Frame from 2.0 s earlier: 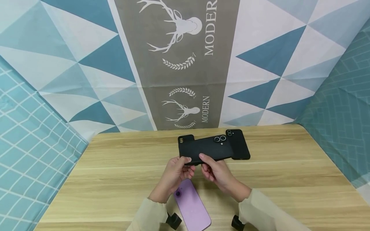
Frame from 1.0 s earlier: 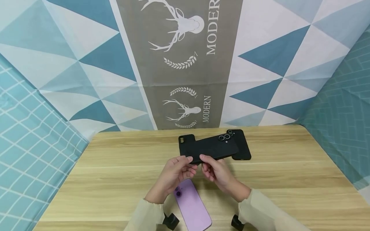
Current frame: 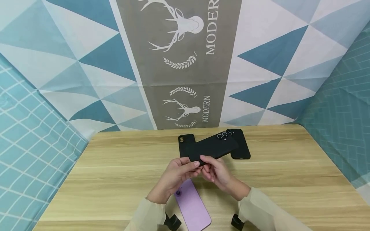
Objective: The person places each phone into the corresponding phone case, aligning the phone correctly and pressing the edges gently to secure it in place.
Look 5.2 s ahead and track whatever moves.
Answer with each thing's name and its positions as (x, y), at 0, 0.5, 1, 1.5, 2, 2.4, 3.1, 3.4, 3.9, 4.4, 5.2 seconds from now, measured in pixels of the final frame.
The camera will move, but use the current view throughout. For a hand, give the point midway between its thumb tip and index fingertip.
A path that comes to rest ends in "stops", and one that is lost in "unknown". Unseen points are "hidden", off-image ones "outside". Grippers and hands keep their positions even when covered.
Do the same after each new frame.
phone in black case: (212, 148) (210, 149) (205, 156) (201, 151) (202, 150) (206, 148) (215, 145) stops
left hand: (193, 167) (196, 169) (193, 168) (193, 167) (195, 165) (195, 158) (177, 149) (177, 149) (179, 149) (180, 149) (181, 152)
right hand: (203, 167) (207, 167) (214, 172) (205, 167) (208, 150) (212, 149) (222, 145) (221, 144) (219, 145) (218, 149) (218, 149)

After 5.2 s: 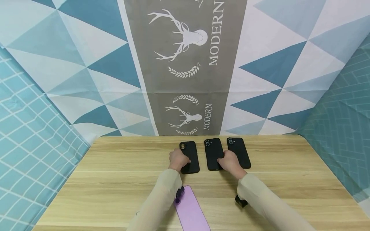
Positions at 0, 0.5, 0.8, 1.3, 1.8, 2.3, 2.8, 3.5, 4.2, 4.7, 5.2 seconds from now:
black phone case: (190, 157) (190, 157) (190, 157) (189, 158) (188, 157) (185, 157) (179, 160) (174, 161) (170, 162) stops
left hand: (182, 158) (183, 159) (181, 158) (181, 157) (180, 157) (176, 156) (171, 157) (166, 157) (162, 158) stops
right hand: (218, 157) (217, 161) (217, 161) (217, 159) (217, 158) (218, 158) (217, 160) (219, 160) (200, 178) (184, 200) (182, 207)

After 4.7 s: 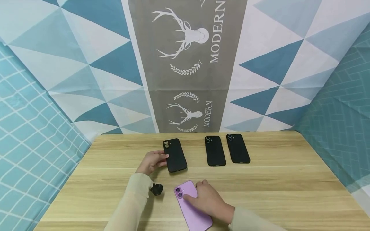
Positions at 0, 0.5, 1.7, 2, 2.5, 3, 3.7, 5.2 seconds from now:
black phone case: (175, 155) (175, 156) (175, 155) (174, 155) (174, 154) (182, 155) (189, 160) (197, 166)
purple phone: (193, 207) (191, 206) (192, 203) (195, 203) (199, 197) (202, 183) (203, 173) (201, 168)
left hand: (163, 155) (163, 155) (163, 155) (162, 155) (162, 154) (169, 155) (177, 159) (186, 165)
right hand: (187, 194) (185, 201) (186, 197) (191, 192) (196, 184) (203, 171) (205, 162) (204, 158)

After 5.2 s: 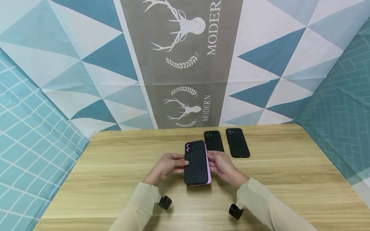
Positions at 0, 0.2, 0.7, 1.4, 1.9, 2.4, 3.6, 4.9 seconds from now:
black phone case: (196, 162) (196, 162) (196, 162) (195, 161) (197, 162) (202, 167) (199, 167) (193, 152)
purple phone: (200, 164) (200, 164) (198, 164) (196, 163) (198, 163) (202, 167) (199, 167) (193, 152)
left hand: (184, 162) (185, 162) (185, 162) (184, 160) (186, 162) (184, 154) (179, 156) (170, 152)
right hand: (203, 154) (203, 154) (203, 154) (200, 150) (198, 156) (200, 159) (198, 161) (207, 162)

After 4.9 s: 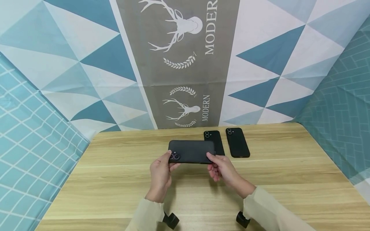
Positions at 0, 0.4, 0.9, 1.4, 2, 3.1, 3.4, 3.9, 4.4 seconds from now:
black phone case: (192, 152) (191, 150) (194, 150) (194, 150) (191, 151) (190, 153) (192, 156) (201, 166) (205, 172)
purple phone: (192, 152) (191, 150) (194, 150) (194, 150) (191, 151) (190, 153) (192, 156) (201, 166) (205, 172)
left hand: (168, 152) (168, 152) (172, 151) (189, 159) (184, 160) (184, 160) (185, 161) (191, 168) (194, 174)
right hand: (205, 162) (200, 162) (195, 163) (196, 163) (203, 156) (203, 155) (207, 150) (202, 147) (201, 153)

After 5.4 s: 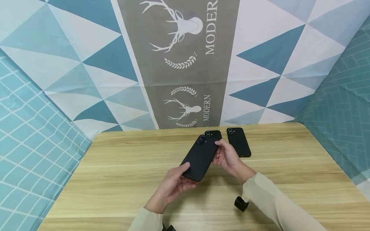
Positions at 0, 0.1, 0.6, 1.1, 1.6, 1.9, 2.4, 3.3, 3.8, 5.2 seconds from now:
black phone case: (199, 158) (198, 155) (197, 148) (196, 146) (197, 146) (197, 146) (201, 148) (203, 147) (204, 148) (206, 148)
purple phone: (199, 158) (198, 155) (197, 148) (196, 147) (197, 146) (197, 146) (201, 148) (203, 147) (204, 148) (206, 148)
left hand: (189, 169) (188, 168) (183, 159) (177, 154) (176, 155) (177, 154) (181, 156) (184, 156) (185, 157) (188, 160)
right hand: (212, 148) (214, 147) (211, 148) (214, 151) (215, 154) (214, 154) (203, 160) (195, 161) (195, 161) (198, 161)

